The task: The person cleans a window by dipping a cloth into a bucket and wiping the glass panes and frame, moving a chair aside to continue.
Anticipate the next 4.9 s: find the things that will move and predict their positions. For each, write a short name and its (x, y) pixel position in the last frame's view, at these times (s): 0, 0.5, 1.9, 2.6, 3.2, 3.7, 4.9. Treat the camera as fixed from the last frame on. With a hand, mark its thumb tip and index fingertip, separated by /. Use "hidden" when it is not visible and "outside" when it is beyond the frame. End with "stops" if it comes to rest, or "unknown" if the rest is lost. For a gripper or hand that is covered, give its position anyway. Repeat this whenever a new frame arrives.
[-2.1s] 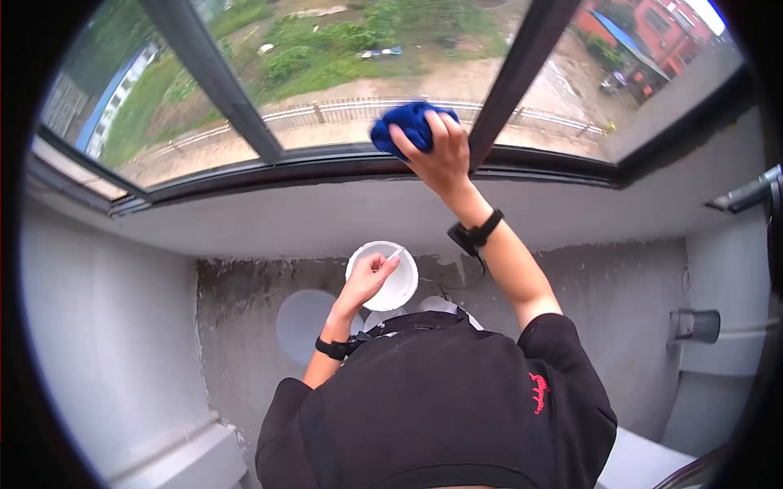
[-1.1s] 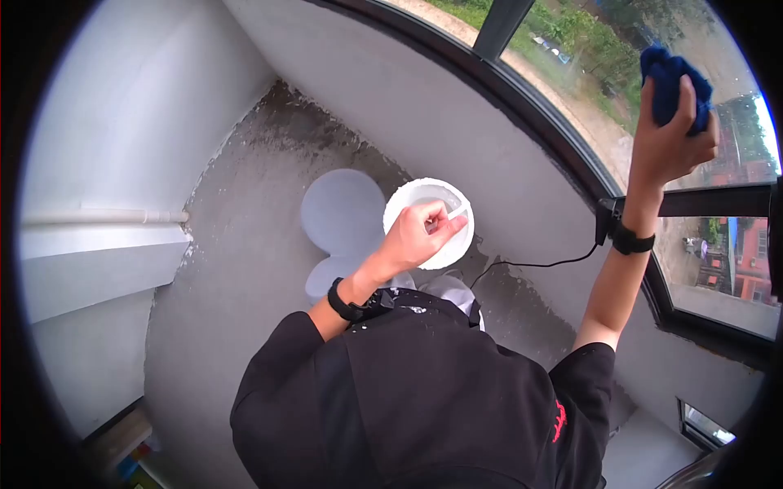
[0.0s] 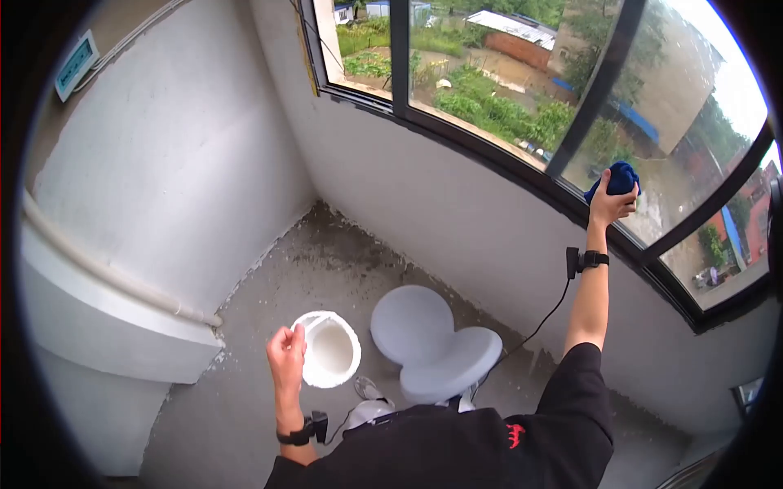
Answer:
blue cloth: (615, 181) (598, 166) (520, 265) (449, 200) (432, 178) (442, 182) (478, 226)
small white bucket: (324, 350) (250, 300) (286, 166) (286, 147) (289, 150) (310, 153) (329, 171)
left hand: (298, 326)/(296, 346) (241, 277)/(238, 294) (285, 143)/(276, 153) (290, 133)/(280, 142) (299, 139)/(287, 147) (321, 139)/(311, 145) (339, 152)/(325, 156)
right hand: (605, 170)/(638, 184) (591, 148)/(625, 171) (528, 238)/(558, 241) (449, 175)/(494, 186) (432, 149)/(476, 164) (445, 156)/(484, 167) (482, 215)/(521, 232)

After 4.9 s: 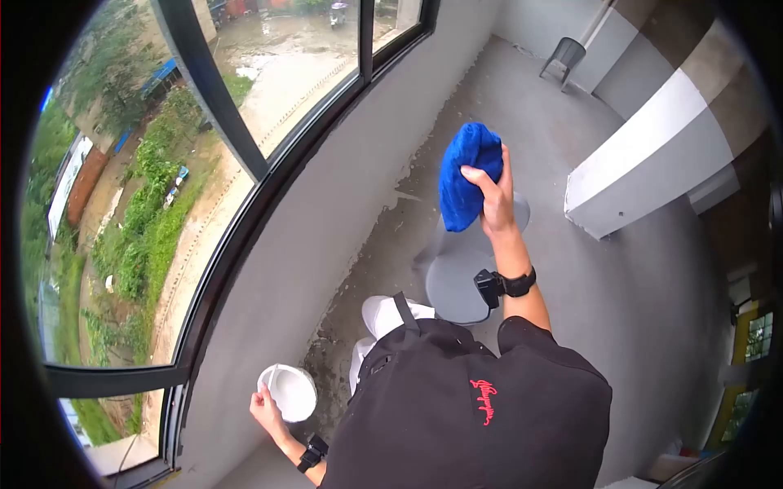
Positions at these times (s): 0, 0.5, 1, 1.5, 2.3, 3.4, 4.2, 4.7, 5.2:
blue cloth: (469, 175) (470, 194) (474, 159) (426, 84) (52, 268) hidden hidden (99, 300) (223, 55)
small white bucket: (288, 392) (311, 375) (311, 365) (317, 381) (277, 427) (240, 452) (240, 448) (243, 440) (253, 444)
left hand: (260, 383)/(268, 400) (290, 364)/(296, 380) (294, 357)/(303, 372) (275, 392)/(295, 402) (250, 422)/(267, 434) (223, 438)/(232, 446) (218, 438)/(228, 448) (222, 440)/(231, 442) (231, 440)/(240, 441)
right hand: (467, 168)/(478, 142) (467, 190)/(481, 159) (470, 155)/(481, 130) (422, 79)/(435, 52) (66, 300)/(39, 270) unknown

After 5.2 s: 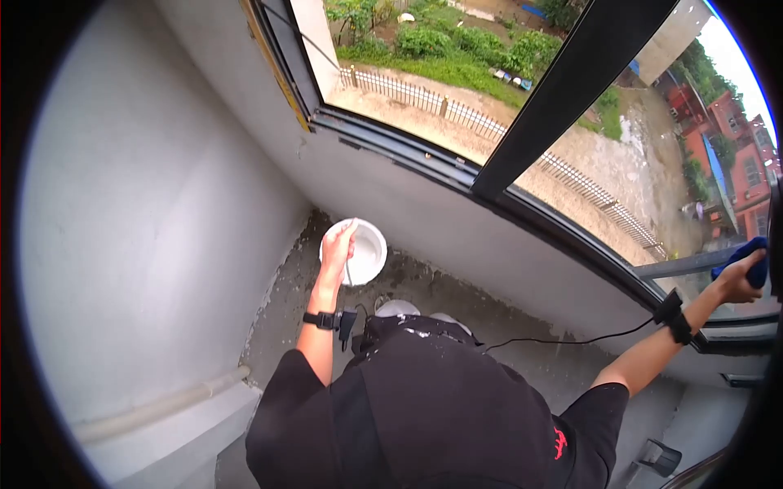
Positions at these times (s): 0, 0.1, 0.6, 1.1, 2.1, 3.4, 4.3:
blue cloth: (740, 258) (755, 242) hidden hidden hidden hidden hidden
small white bucket: (355, 252) (355, 254) (357, 250) (374, 248) (374, 256) (401, 248) (395, 253)
left hand: (355, 221)/(354, 233) (352, 222)/(352, 234) (358, 219)/(352, 236) (376, 216)/(367, 234) (380, 219)/(369, 235) (407, 211)/(393, 226) (403, 220)/(390, 234)

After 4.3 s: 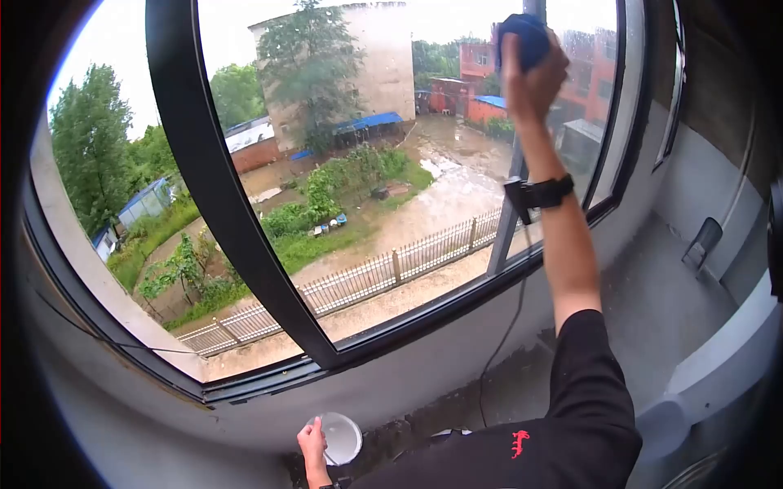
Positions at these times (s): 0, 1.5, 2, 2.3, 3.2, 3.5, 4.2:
blue cloth: (522, 43) (410, 170) (573, 179) (533, 142) (559, 181) (515, 173) (351, 321)
small white bucket: (334, 439) (345, 437) (350, 427) (346, 438) (336, 433) (335, 440) (320, 449)
left hand: (317, 417)/(318, 432) (324, 413)/(324, 428) (319, 411)/(325, 427) (316, 419)/(321, 434) (304, 414)/(310, 430) (308, 422)/(313, 438) (297, 433)/(303, 448)
right hand: (505, 42)/(546, 36) (393, 202)/(402, 166) (568, 163)/(589, 166) (513, 144)/(547, 130) (547, 174)/(570, 175) (497, 175)/(537, 162) (336, 342)/(325, 329)

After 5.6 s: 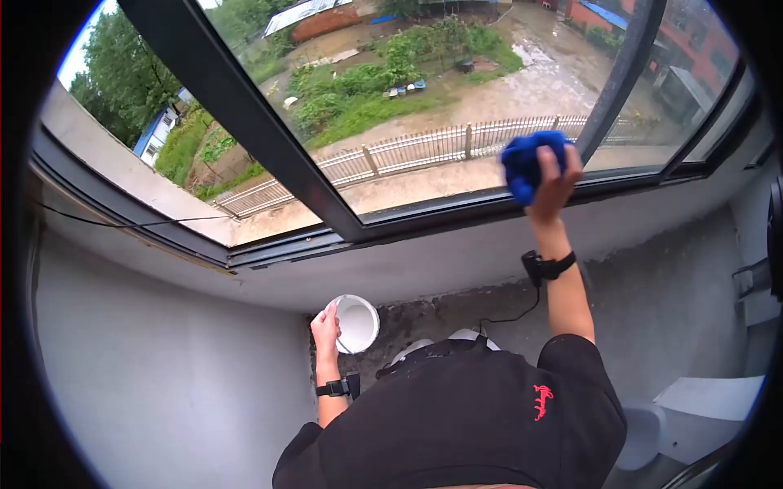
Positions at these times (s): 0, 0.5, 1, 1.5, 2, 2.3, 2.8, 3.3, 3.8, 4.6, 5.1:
blue cloth: (533, 164) (666, 156) (600, 72) (323, 115) (670, 119) (692, 146) (664, 125) (361, 117) (466, 210) (652, 172) (469, 198)
small white bucket: (352, 324) (357, 327) (362, 331) (365, 336) (388, 323) (389, 322) (374, 334) (364, 338) (375, 336) (403, 314) (374, 326)
right hand: (530, 159)/(544, 148) (672, 137)/(676, 144) (568, 55)/(620, 51) (307, 133)/(281, 108) (655, 104)/(685, 106) (688, 127)/(703, 136) (663, 102)/(681, 112) (334, 135)/(326, 102) (464, 209)/(448, 206) (658, 152)/(659, 161) (460, 196)/(473, 185)

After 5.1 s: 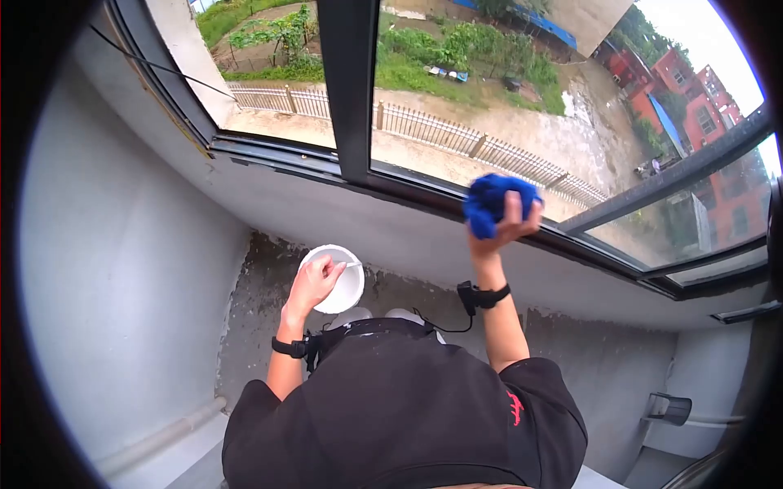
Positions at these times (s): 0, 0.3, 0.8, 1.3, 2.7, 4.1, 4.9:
blue cloth: (499, 202) (400, 171) (405, 3) (540, 122) (729, 173) (653, 270) (661, 179)
small white bucket: (333, 279) (309, 281) (318, 276) (369, 283) (353, 271) (347, 269) (344, 269)
left hand: (344, 266)/(329, 274) (322, 266)/(307, 275) (332, 265)/(315, 271) (374, 270)/(354, 274) (356, 254)/(338, 262) (341, 248)/(326, 262) (340, 252)/(325, 265)
right hand: (489, 195)/(512, 193) (389, 177)/(368, 160) outside (517, 115)/(526, 91) (707, 117)/(750, 138) (668, 264)/(662, 270) (645, 148)/(693, 178)

